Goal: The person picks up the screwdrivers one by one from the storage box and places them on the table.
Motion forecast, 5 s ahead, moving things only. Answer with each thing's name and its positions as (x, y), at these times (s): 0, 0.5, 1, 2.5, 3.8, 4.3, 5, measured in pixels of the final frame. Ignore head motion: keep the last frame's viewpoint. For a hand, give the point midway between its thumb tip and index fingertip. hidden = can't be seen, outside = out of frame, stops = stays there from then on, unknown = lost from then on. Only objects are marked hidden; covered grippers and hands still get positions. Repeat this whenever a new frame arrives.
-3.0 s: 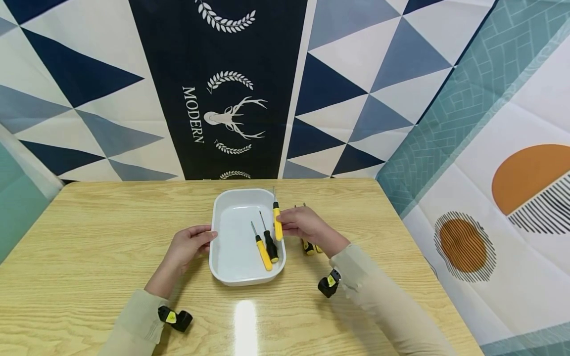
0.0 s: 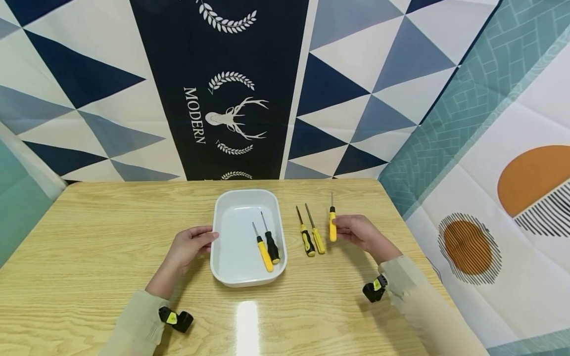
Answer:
yellow screwdriver with black collar: (332, 218) (333, 220) (332, 225) (328, 228) stops
right hand: (342, 220) (342, 223) (340, 228) (337, 229) stops

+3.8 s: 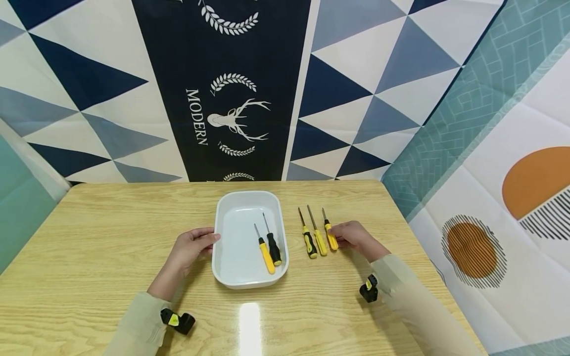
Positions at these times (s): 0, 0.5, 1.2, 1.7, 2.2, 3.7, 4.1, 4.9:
left hand: (226, 232) (226, 232) (226, 232) (226, 232) (227, 232) (216, 231) (214, 231) (213, 235)
right hand: (338, 231) (338, 233) (338, 234) (342, 232) (342, 230) (313, 219) (303, 222) (290, 226)

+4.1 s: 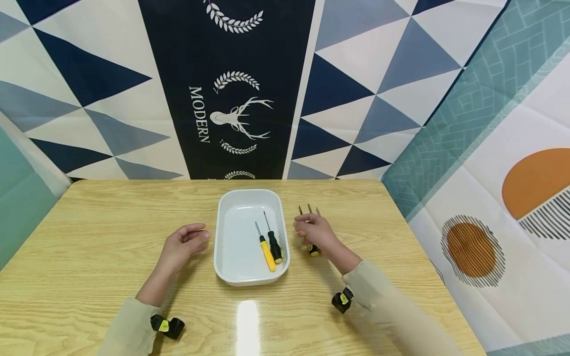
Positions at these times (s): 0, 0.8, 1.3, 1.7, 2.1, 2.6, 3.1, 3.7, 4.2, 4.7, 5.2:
left hand: (216, 229) (214, 233) (216, 230) (218, 231) (221, 229) (230, 228) (237, 227) (251, 234) (259, 234) (263, 237) (266, 240)
right hand: (305, 221) (292, 224) stops

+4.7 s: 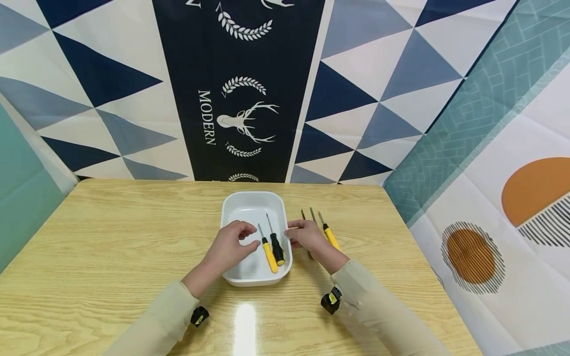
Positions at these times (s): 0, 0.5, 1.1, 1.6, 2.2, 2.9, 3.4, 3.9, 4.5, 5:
left hand: (267, 238) (269, 241) (271, 242) (270, 245) (271, 244) (274, 244) stops

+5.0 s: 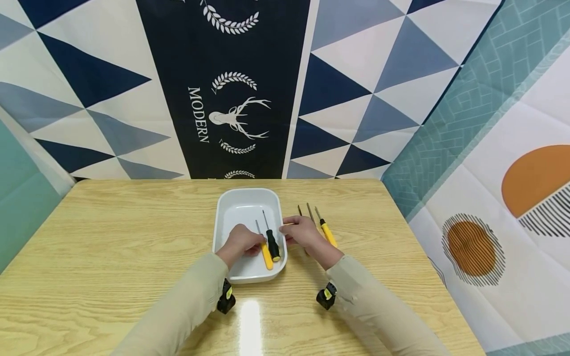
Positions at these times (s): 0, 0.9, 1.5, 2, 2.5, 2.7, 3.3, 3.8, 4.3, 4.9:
yellow screwdriver with black collar: (265, 245) (264, 246) (261, 247) (258, 243) (258, 236) (256, 232) (250, 228) (242, 224) (236, 222) (226, 223)
left hand: (271, 243) (271, 246) (269, 246) (267, 241) (269, 232) (266, 228) (259, 223) (251, 219) (245, 218) (234, 218)

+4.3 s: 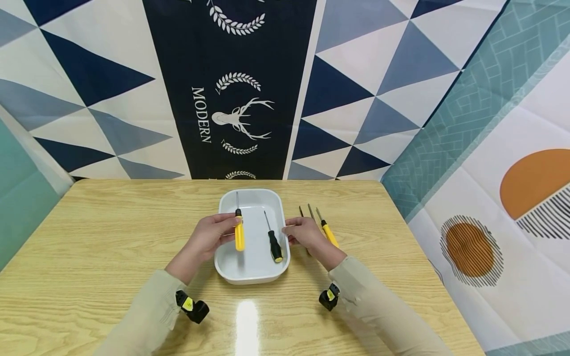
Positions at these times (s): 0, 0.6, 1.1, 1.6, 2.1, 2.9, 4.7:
yellow screwdriver with black collar: (239, 222) (229, 223) (219, 226) (208, 228) (199, 233) (190, 236) (167, 244)
left hand: (248, 219) (237, 219) (227, 220) (217, 222) (208, 226) (199, 229) (177, 238)

